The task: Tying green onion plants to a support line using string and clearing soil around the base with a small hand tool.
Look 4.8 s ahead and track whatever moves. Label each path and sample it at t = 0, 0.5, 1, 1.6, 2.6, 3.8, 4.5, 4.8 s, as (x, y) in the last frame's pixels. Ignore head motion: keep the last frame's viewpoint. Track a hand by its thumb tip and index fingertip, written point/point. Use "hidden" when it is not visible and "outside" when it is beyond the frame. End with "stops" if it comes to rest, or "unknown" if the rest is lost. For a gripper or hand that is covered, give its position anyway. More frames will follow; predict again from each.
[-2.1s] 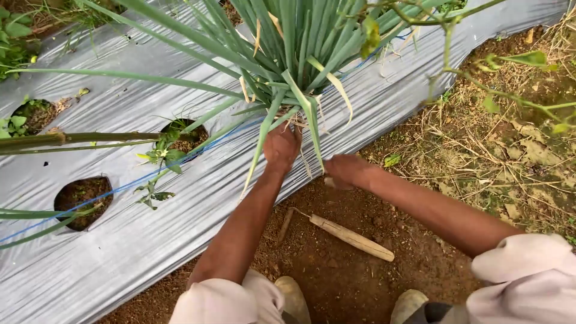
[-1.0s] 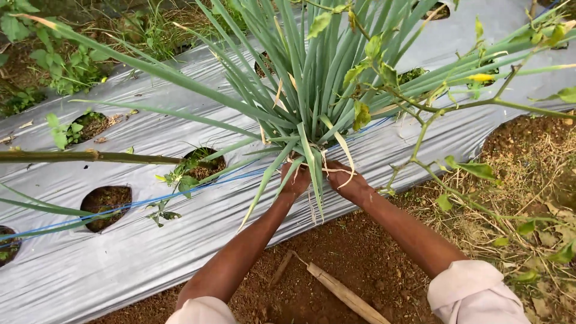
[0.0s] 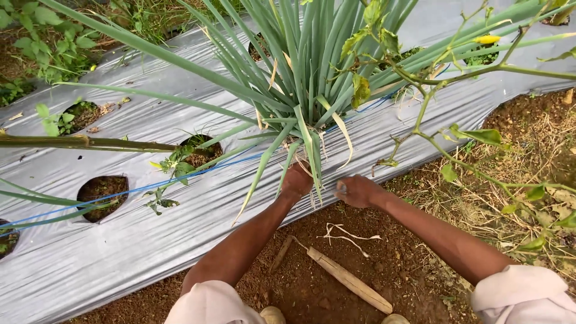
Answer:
long dried onion leaf: hidden hidden (306, 172) (398, 220) hidden hidden hidden hidden
curled dried onion leaf: hidden hidden hidden hidden (307, 169) (334, 213) (368, 220) (368, 220)
left hand: (311, 175)/(309, 179) (308, 182)/(310, 181) (308, 186)/(310, 189) (319, 199)/(318, 199) (309, 153)/(306, 151) (320, 180)/(324, 179) (285, 171)/(276, 175) (278, 166)/(261, 148)
right hand: (339, 198)/(337, 188) (303, 153)/(302, 161) (317, 166)/(317, 165) (367, 209)/(369, 208) (307, 143)/(308, 146) (344, 225)/(348, 230) (307, 156)/(300, 150) (302, 162)/(299, 163)

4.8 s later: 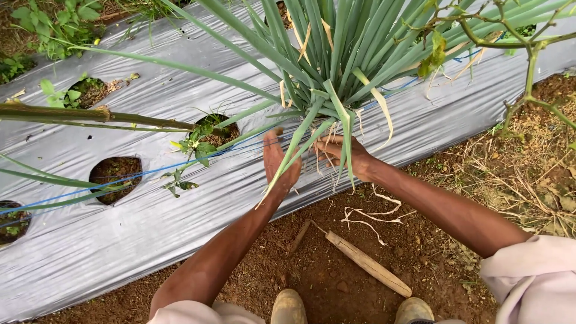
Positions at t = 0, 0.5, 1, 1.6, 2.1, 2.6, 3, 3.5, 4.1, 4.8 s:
bunch of dried onion leaves: hidden (320, 179) (332, 184) (331, 174) (349, 204) (366, 195) (386, 215) stops
left hand: (294, 149)/(276, 130) (292, 156)/(306, 147) (330, 165)/(327, 164) (334, 171)/(333, 172) (350, 194)/(347, 198) (359, 190)/(352, 188) (300, 162)/(308, 146) (302, 173)/(311, 170) (328, 133)/(325, 125) (331, 138)/(334, 131)
right hand: (321, 146)/(317, 146) (328, 149)/(329, 142) (327, 167)/(329, 164) (328, 149)/(331, 140) (337, 152)/(325, 155) (370, 189)/(366, 186) (353, 184)/(346, 175) (331, 163)/(329, 164) (376, 168)/(372, 157) (354, 127)/(351, 125)

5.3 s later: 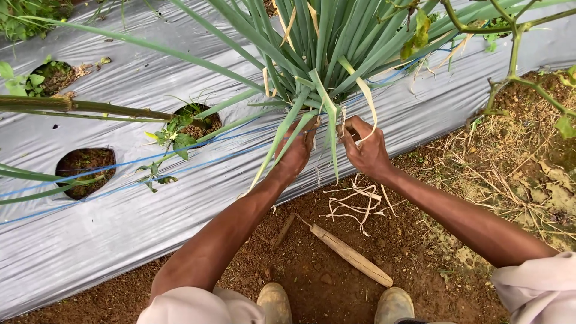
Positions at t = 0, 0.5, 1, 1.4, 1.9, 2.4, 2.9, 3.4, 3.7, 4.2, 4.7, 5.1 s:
left hand: (323, 141)/(323, 137) (335, 144)/(335, 141) (336, 148)/(329, 151) (337, 167)/(329, 173) (342, 158)/(333, 159) (335, 108)/(323, 106) (329, 111)/(325, 107) (319, 108)/(320, 103) (318, 106)/(317, 102) (323, 122)/(323, 107) (327, 133)/(327, 128) (332, 160)/(334, 163)
right hand: (344, 131)/(339, 134) (346, 151)/(338, 150) (334, 190)/(331, 184) (338, 156)/(331, 166) (377, 175)/(380, 169) (326, 117)/(324, 96) (333, 114)/(327, 103) (327, 95)/(321, 70) (340, 108)/(330, 115) (348, 113)/(339, 119) (328, 122)/(328, 108) (333, 148)/(322, 141)

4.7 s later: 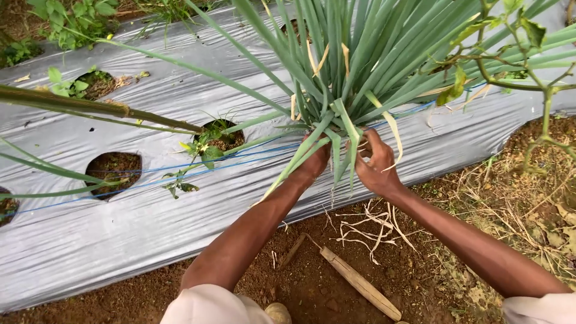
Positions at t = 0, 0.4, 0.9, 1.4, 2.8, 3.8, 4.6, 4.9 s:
withered tan onion leaf: (293, 106) (293, 106) (293, 106) (292, 100) (302, 85) (311, 82) hidden hidden
left hand: (344, 156)/(344, 152) (349, 183)/(351, 186) (340, 170)/(338, 165) (287, 107)/(284, 107) (304, 88)/(302, 92) (313, 103)/(304, 101) (310, 91)/(314, 98) (309, 94)/(310, 102)
right hand: (350, 146)/(351, 134) (351, 171)/(340, 163) (375, 191)/(374, 185) (350, 193)/(347, 190) (332, 191)/(330, 192) (345, 205)/(345, 208) (347, 214)/(346, 217) (350, 216)/(350, 218)

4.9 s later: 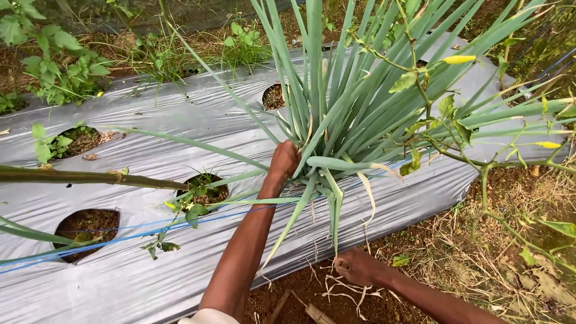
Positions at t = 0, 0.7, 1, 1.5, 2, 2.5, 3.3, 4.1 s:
withered tan onion leaf: hidden hidden hidden (298, 256) (374, 253) hidden hidden hidden
left hand: (294, 153)/(295, 161) (294, 140)/(296, 136) (278, 128)/(282, 125) (302, 252)/(302, 262) (384, 255)/(358, 245) (342, 207)/(337, 186) (326, 200)/(322, 184) (322, 203)/(318, 193)
right hand: (337, 271)/(337, 273) (339, 277)/(339, 280) (338, 274)/(338, 277) (344, 283)/(343, 285) (381, 304)/(385, 298) (340, 194)/(335, 188) (322, 176)/(334, 151) (335, 193)/(331, 185)

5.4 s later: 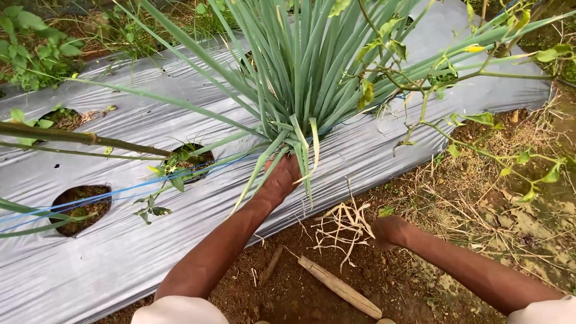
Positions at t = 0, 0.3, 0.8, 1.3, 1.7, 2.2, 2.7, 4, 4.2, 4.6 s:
left hand: (295, 179)/(292, 178) (308, 184)/(306, 175) (353, 146)/(358, 136) (346, 135)/(345, 105) (327, 144)/(335, 122) (343, 126)/(353, 109) (321, 141)/(335, 130) (320, 143)/(333, 131) (319, 144)/(332, 129) (306, 140)/(316, 126)
right hand: (379, 240)/(386, 239) (378, 206)/(381, 201) (351, 138)/(353, 119) (347, 129)/(344, 124) (346, 132)/(343, 119) (332, 141)/(328, 129) (327, 154)/(326, 152) (322, 144)/(325, 153) (322, 144)/(322, 152) (324, 188)/(325, 192)

